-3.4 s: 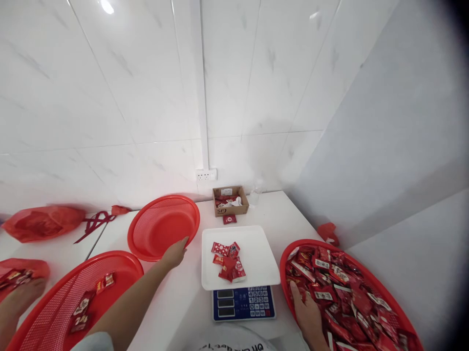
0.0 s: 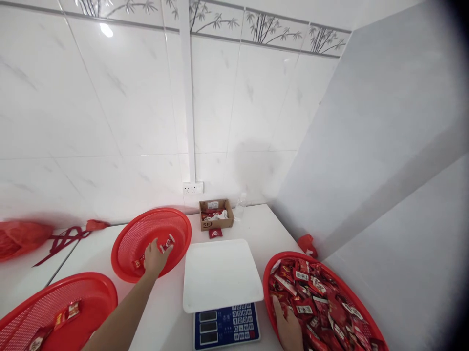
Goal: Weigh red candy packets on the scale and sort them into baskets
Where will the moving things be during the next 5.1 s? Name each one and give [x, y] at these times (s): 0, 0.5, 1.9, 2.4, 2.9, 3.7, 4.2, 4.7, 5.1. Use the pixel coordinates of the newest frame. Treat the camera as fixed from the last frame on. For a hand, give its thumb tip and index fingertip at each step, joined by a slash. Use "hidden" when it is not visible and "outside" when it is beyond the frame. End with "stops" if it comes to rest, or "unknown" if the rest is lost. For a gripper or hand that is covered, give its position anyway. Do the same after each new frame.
small red wrapped candy: hidden hidden [235, 272] [235, 272] [235, 272] [204, 267] stops
right hand: [274, 295]/[274, 306] [242, 290]/[245, 304] [282, 317]/[282, 301] [282, 317]/[280, 301] unknown

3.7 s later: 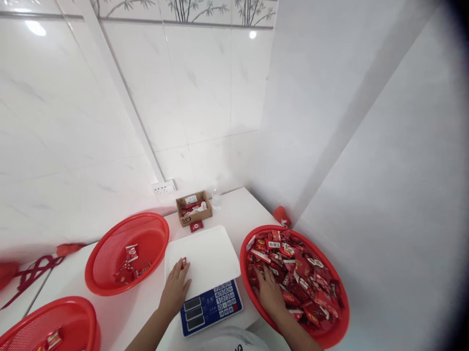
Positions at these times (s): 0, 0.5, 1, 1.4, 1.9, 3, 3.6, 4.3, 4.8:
handful of assorted red candy packets: hidden hidden hidden [263, 269] hidden [212, 268] [205, 273] [202, 267] [203, 262]
left hand: [188, 279]/[190, 264] [183, 297]/[186, 282] [181, 299]/[183, 285] [181, 300]/[184, 290] [183, 302]/[187, 293] [176, 306]/[181, 297] [191, 284]/[188, 263] [203, 286]/[200, 258] [206, 281]/[208, 257]
right hand: [260, 288]/[256, 268] [256, 282]/[255, 265] [253, 278]/[254, 261] [259, 272]/[260, 268] unknown

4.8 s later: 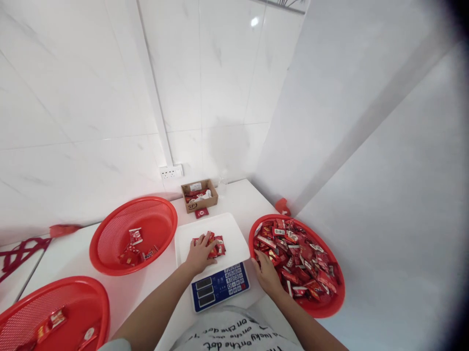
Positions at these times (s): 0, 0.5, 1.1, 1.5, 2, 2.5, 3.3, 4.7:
handful of assorted red candy packets: [213, 246] [210, 243] [207, 246] [205, 248] [204, 245] [203, 248] [203, 251] [200, 254]
left hand: [216, 263]/[218, 240] [225, 250]/[221, 236] [221, 247]/[212, 232] [218, 257]/[215, 238] [220, 257]/[215, 238] [218, 262]/[212, 239] [199, 237]/[203, 238] [162, 255]/[159, 247]

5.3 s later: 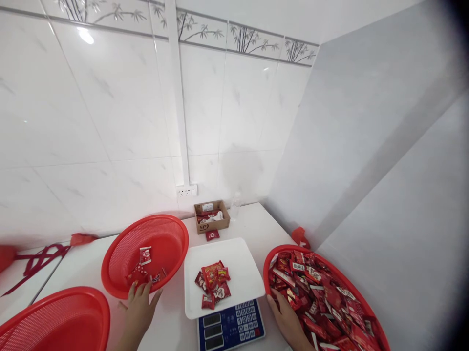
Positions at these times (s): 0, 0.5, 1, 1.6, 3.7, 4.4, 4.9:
round red plastic basket: [145, 255] [145, 259] [146, 259] [145, 260] [52, 280] [131, 251] [143, 251]
left hand: [156, 289]/[152, 282] [162, 288]/[162, 282] [159, 291]/[158, 284] [125, 286]/[105, 285] [82, 310]/[96, 292] [115, 306]/[130, 291] [161, 276]/[166, 266]

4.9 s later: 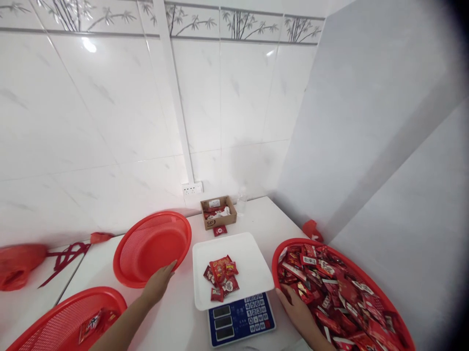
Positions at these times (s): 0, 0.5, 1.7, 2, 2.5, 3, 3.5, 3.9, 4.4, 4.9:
handful of assorted red candy packets: [219, 275] [221, 271] [173, 232] [154, 244] stops
red and orange candy packet: [222, 267] [222, 267] [222, 267] [222, 267] [226, 258] [226, 259] [214, 248] [189, 248] [161, 247] [161, 247]
dark red candy packet with white label: [230, 285] [230, 285] [230, 285] [230, 285] [230, 285] [230, 285] [230, 285] [230, 285] [230, 285] [242, 274]
left hand: [171, 270]/[175, 261] [232, 282]/[225, 259] [178, 232]/[172, 232] [190, 255]/[183, 244] [241, 294]/[237, 264] [234, 276]/[235, 268] [215, 250]/[217, 249] unknown

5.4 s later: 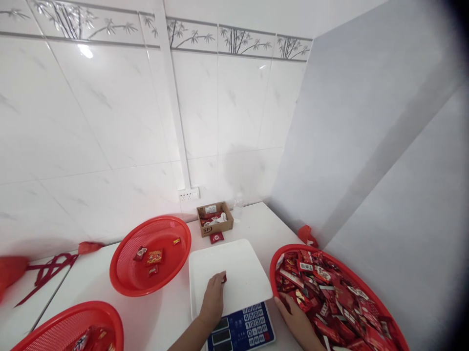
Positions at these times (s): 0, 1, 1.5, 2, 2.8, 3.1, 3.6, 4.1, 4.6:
dark red candy packet with white label: [223, 278] [158, 278] [154, 274] [141, 266] stops
few red candy packets: hidden hidden hidden hidden [293, 287] [275, 274] [245, 284] [237, 276] [230, 276]
left hand: [223, 284]/[226, 273] [156, 272]/[158, 271] [152, 269]/[152, 269] [155, 264]/[158, 259] [225, 287]/[225, 283] [238, 284]/[237, 281] [234, 296]/[232, 274] [247, 296]/[244, 265] [238, 289]/[234, 269]
right hand: [277, 298]/[276, 294] [277, 298]/[276, 294] [277, 298]/[275, 295] [280, 295]/[277, 290] [291, 292]/[287, 288] [269, 265]/[268, 264] [252, 289]/[249, 275] [281, 275]/[276, 262] [299, 281]/[293, 277]

